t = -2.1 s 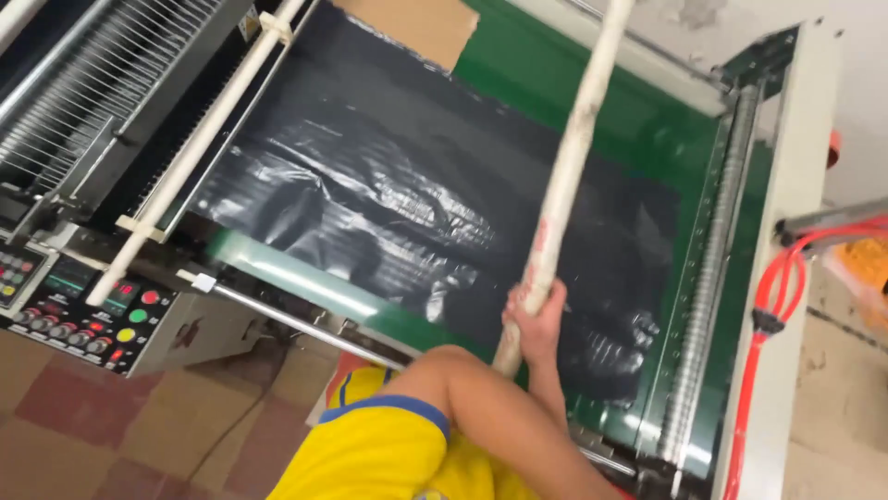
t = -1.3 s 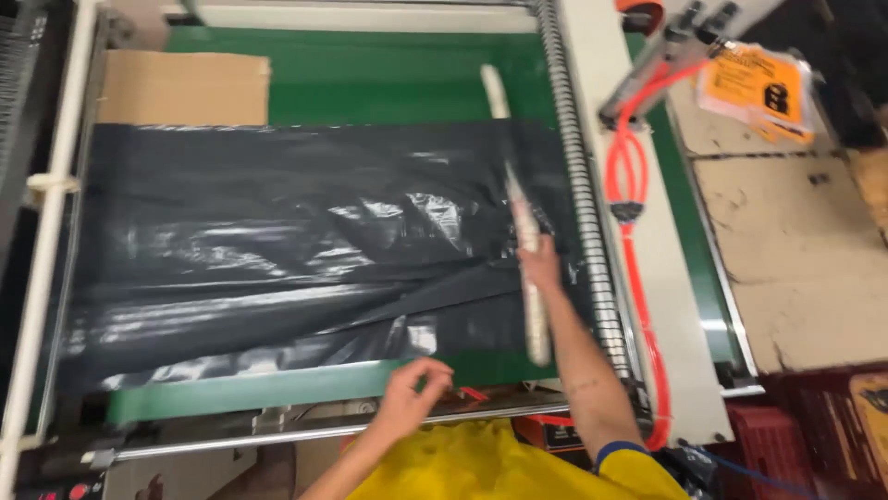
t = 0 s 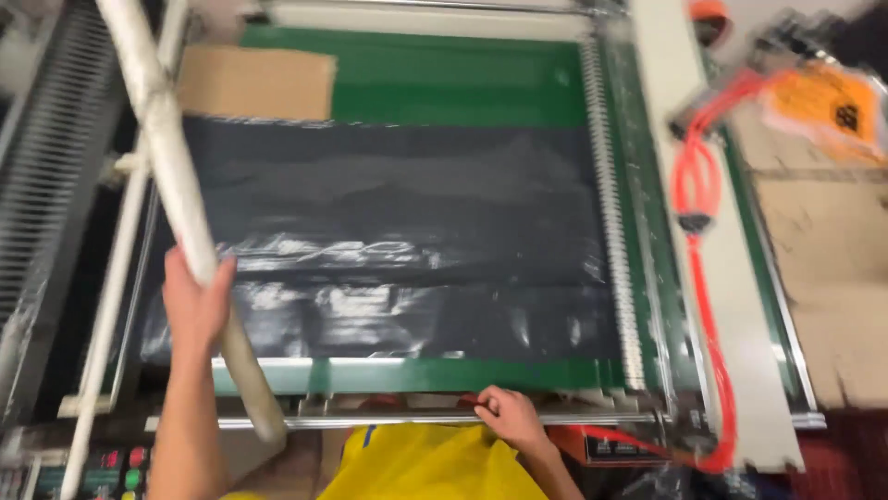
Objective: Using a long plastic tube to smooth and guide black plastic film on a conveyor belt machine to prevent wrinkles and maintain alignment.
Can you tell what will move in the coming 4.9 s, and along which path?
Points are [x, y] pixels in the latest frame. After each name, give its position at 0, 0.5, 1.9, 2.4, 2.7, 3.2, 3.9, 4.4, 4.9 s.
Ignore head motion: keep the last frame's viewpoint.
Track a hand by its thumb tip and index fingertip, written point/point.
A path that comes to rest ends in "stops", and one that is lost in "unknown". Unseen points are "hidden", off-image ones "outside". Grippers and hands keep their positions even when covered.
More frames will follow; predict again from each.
long white plastic tube: [187, 215] [494, 230] [121, 233] [355, 220] [585, 262] [389, 219] [73, 320] [92, 280] [406, 241]
black plastic film: [388, 239] [388, 239] hidden [322, 242] [365, 262] [391, 258] [391, 258] [391, 258] [343, 245]
left hand: [235, 261]/[202, 248] [493, 259]/[485, 261] [165, 273]/[136, 268] [376, 237]/[357, 240] [595, 264]/[577, 266] [407, 248]/[393, 246] [127, 332]/[113, 340] [136, 305]/[101, 310] [402, 244]/[395, 233]
right hand: [478, 407]/[481, 406] [495, 404]/[495, 405] [521, 390]/[530, 406] [495, 416]/[506, 424] [518, 422]/[521, 428] [545, 370]/[564, 346] [475, 383]/[480, 376] [517, 401]/[520, 398] [505, 426]/[509, 425]

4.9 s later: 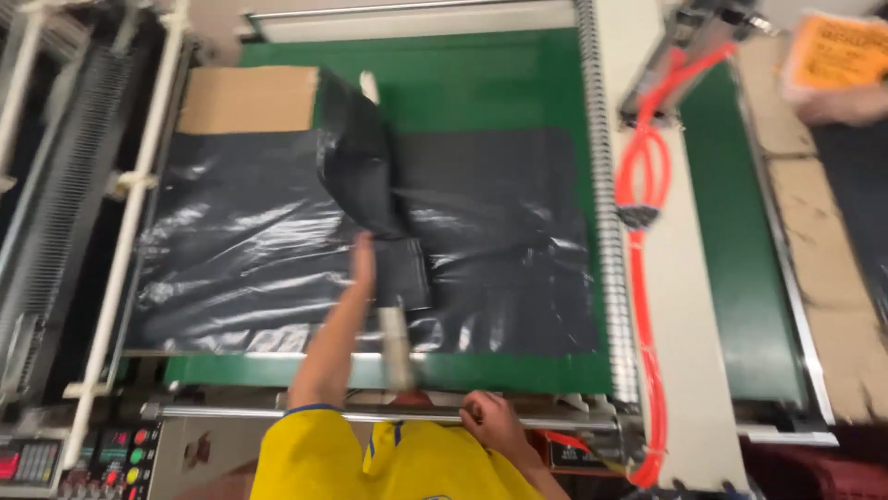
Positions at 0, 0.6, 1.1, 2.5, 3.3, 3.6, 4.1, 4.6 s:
long white plastic tube: [380, 233] [448, 221] [120, 250] [321, 213] [307, 230] [529, 245] [470, 235] [157, 245]
black plastic film: [298, 236] [336, 245] [336, 245] [336, 245] [267, 241] [329, 243] [324, 248] [324, 248]
left hand: [375, 236]/[370, 225] [461, 234]/[453, 234] [169, 276]/[150, 273] [337, 236]/[325, 226] [326, 237]/[316, 237] [547, 261]/[530, 262] [475, 243]/[466, 242] [181, 256]/[161, 252]
right hand: [459, 411]/[464, 411] [488, 386]/[490, 396] [458, 325]/[457, 330] [474, 382]/[479, 364] [446, 400]/[451, 392] [494, 423]/[498, 416] [480, 402]/[483, 394] [396, 403]/[400, 396]

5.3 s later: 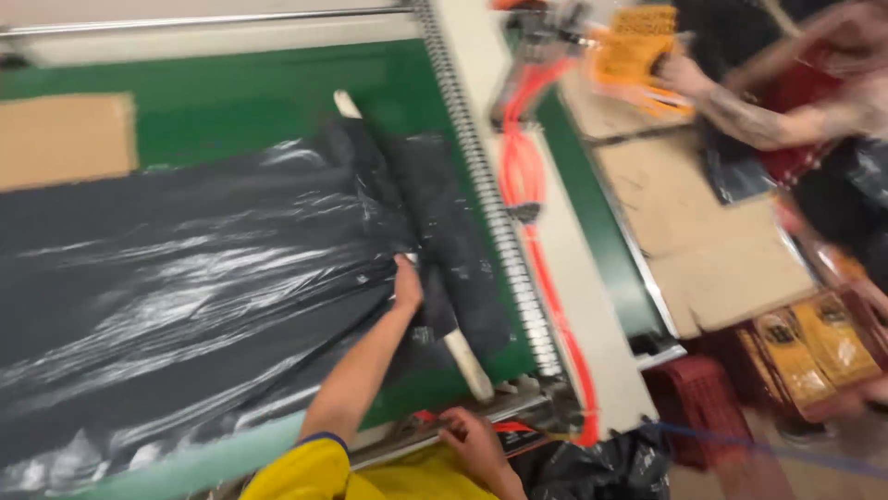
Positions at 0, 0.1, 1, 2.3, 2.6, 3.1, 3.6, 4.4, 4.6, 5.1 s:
long white plastic tube: [411, 253] [455, 250] [4, 368] [293, 265] [32, 388] [169, 301] [449, 244] outside outside [432, 234]
black plastic film: [222, 306] [267, 291] [229, 291] [234, 309] [234, 309] [103, 342] [217, 299] [202, 330] [202, 330] [222, 305]
left hand: [409, 261]/[413, 266] [467, 261]/[452, 261] [75, 393]/[42, 398] [313, 282]/[294, 275] [79, 388]/[46, 395] [197, 309]/[173, 307] [458, 253]/[444, 248] outside [14, 394]/outside [446, 245]/[429, 239]
right hand: [439, 430]/[440, 421] [462, 421]/[461, 412] [416, 335]/[411, 324] [449, 367]/[452, 337] [438, 345]/[436, 330] [374, 402]/[361, 400] [466, 423]/[457, 419] [375, 390]/[377, 382] [372, 401]/[373, 393] [464, 408]/[465, 400]

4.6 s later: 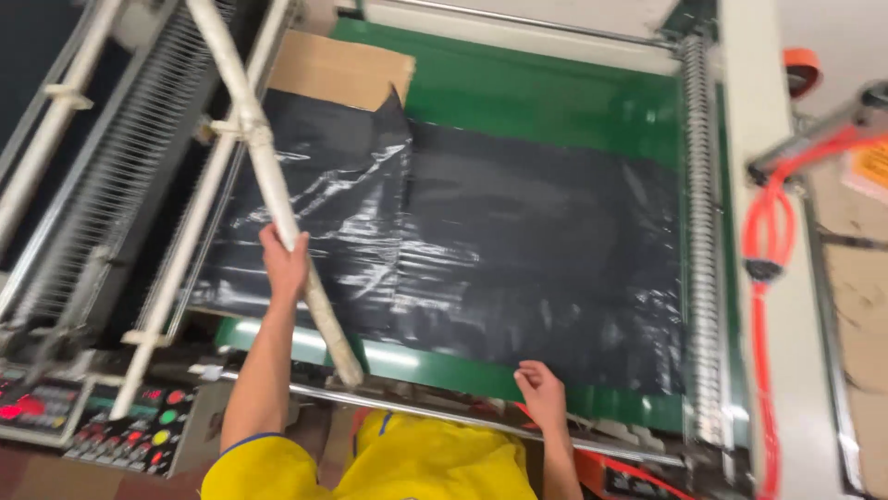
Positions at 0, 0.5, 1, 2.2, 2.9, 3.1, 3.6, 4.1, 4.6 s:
long white plastic tube: [279, 206] [621, 255] [482, 231] [629, 272] [223, 227] [185, 222] [478, 225] [597, 259] [257, 213]
black plastic film: [444, 243] [437, 237] [428, 246] [424, 242] [458, 243] [458, 243] [414, 224] [444, 239] [444, 239]
left hand: [303, 234]/[279, 227] [632, 271]/[614, 259] [496, 256]/[476, 245] [632, 284]/[615, 267] [259, 254]/[230, 249] [218, 245]/[190, 242] [484, 239]/[469, 228] [607, 270]/[595, 260] [285, 238]/[264, 229]
right hand: [518, 373]/[519, 367] [605, 423]/[605, 417] [592, 375]/[614, 352] [618, 404]/[617, 394] [575, 355]/[585, 342] [543, 358]/[549, 345] [568, 399]/[577, 394] [603, 388]/[602, 384] [498, 363]/[498, 356]

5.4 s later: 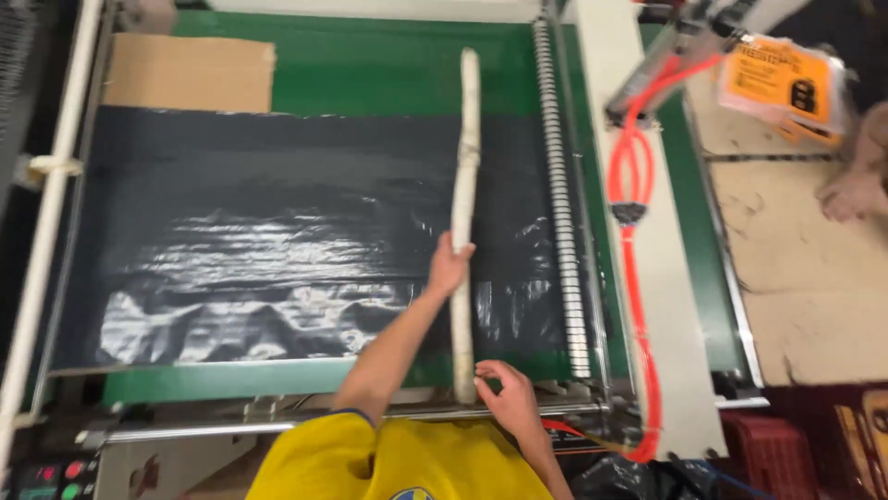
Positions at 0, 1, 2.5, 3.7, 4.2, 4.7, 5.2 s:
long white plastic tube: [462, 226] [332, 248] [524, 203] [69, 302] [46, 304] [360, 193] [487, 217]
black plastic film: [319, 236] [319, 236] [305, 221] [236, 250] [236, 250] [230, 223] [308, 234]
left hand: [467, 246]/[455, 236] [341, 255]/[327, 250] [529, 211]/[515, 203] [102, 319]/[71, 314] [76, 314]/[37, 308] [372, 218]/[356, 208] [493, 233]/[478, 223]
right hand: [477, 380]/[475, 366] [386, 386]/[387, 370] [501, 359]/[500, 355] [467, 340]/[490, 322] [471, 343]/[496, 329] [461, 374]/[463, 366] [516, 360]/[518, 349]

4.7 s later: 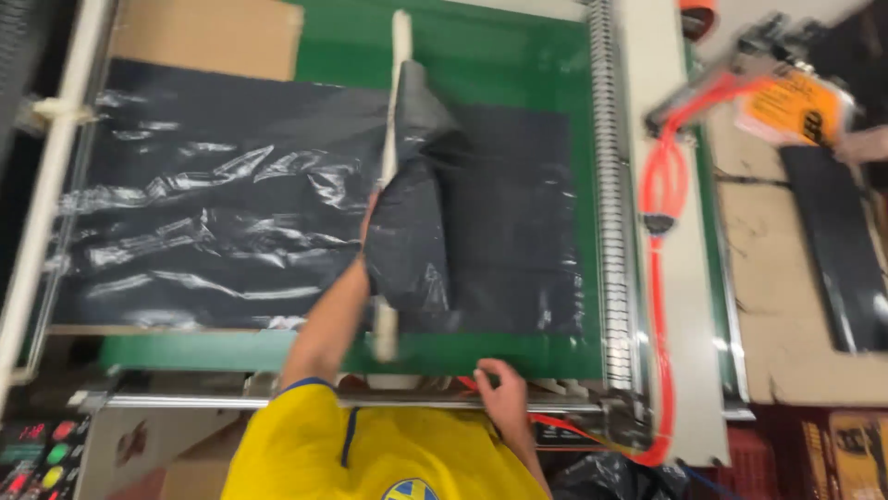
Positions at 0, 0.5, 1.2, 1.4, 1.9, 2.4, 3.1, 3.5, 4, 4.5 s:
long white plastic tube: [388, 181] [515, 218] [83, 249] [135, 219] [529, 216] [410, 197] [181, 212] [518, 239] [383, 225] [55, 260]
black plastic film: [264, 201] [347, 221] [323, 237] [323, 237] [332, 219] [333, 233] [333, 233] [319, 236] [360, 250] [360, 250]
left hand: [398, 207]/[382, 195] [520, 235]/[504, 223] [121, 262]/[88, 257] [169, 238]/[138, 232] [521, 222]/[523, 218] [422, 213]/[406, 203] [213, 228]/[187, 224] [527, 250]/[511, 238] [397, 236]/[377, 226] [98, 270]/[54, 268]
right hand: [479, 371]/[480, 363] [535, 363]/[537, 352] [472, 336]/[479, 324] [432, 351]/[434, 340] [511, 396]/[513, 387] [512, 356]/[516, 346] [449, 346]/[454, 334] [511, 406]/[512, 391] [506, 355]/[522, 333] [414, 328]/[422, 313]

